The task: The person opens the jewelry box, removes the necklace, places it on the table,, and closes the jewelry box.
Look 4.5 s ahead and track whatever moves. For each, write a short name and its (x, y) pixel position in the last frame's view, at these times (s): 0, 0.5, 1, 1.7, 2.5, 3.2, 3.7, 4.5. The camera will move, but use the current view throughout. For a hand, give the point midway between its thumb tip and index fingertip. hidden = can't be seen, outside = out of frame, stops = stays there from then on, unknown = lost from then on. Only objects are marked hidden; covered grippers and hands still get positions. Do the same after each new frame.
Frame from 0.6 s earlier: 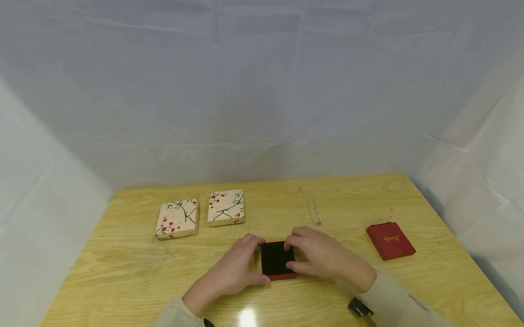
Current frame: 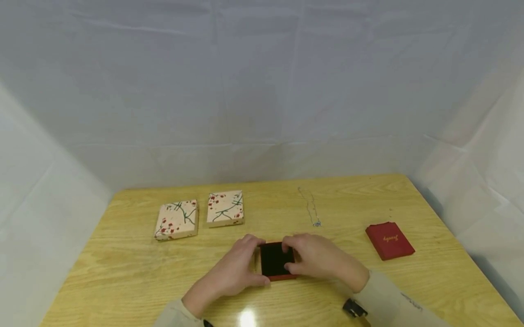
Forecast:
red box lid with gold lettering: (390, 241) (390, 241) (388, 241) (385, 240) (381, 238) (358, 234) (339, 236) (298, 246)
right hand: (278, 257) (292, 244) (335, 233) (371, 240) (368, 238) (343, 234) (325, 234) (288, 244)

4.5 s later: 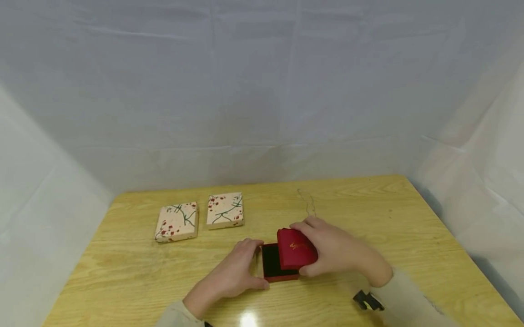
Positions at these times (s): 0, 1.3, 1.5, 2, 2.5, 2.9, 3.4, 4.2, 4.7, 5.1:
red jewelry box base: (278, 265) (277, 274) (277, 274) (280, 275) (280, 275) (280, 276) (280, 275) (283, 244) (279, 225) (274, 218)
red box lid with gold lettering: (297, 247) (278, 258) (278, 259) (280, 259) (279, 259) (279, 260) (279, 260) (283, 228) (279, 210) (274, 204)
right hand: (287, 246) (271, 254) (272, 255) (279, 256) (279, 257) (279, 257) (279, 256) (282, 227) (278, 210) (273, 203)

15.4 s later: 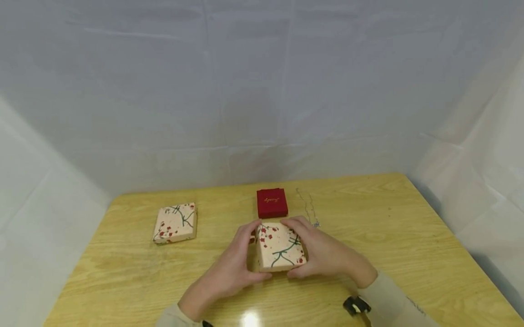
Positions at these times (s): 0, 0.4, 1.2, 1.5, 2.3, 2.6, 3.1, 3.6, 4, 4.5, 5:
cream floral box lid: (282, 245) (282, 245) (282, 244) (282, 243) (282, 242) (282, 242) (281, 242) (282, 241) (282, 242) (293, 238) (319, 238)
cream box base with black lining and necklace: (278, 268) (277, 267) (277, 267) (277, 267) (276, 266) (276, 266) (276, 266) (275, 265) (271, 261) (270, 252) (271, 253)
right hand: (276, 244) (276, 243) (275, 243) (276, 242) (276, 241) (276, 241) (277, 240) (276, 240) (276, 240) (288, 235) (312, 235)

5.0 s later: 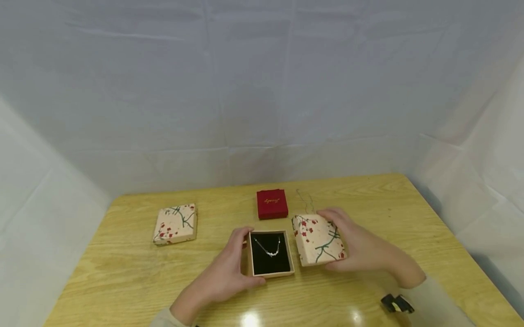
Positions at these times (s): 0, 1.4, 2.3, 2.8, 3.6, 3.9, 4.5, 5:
cream floral box lid: (319, 240) (365, 260) (368, 260) stops
cream box base with black lining and necklace: (271, 253) (270, 264) (273, 269) stops
left hand: (253, 249) (251, 259) (253, 268) stops
right hand: (312, 235) (357, 256) (359, 258) (355, 253) (302, 244) (285, 249) stops

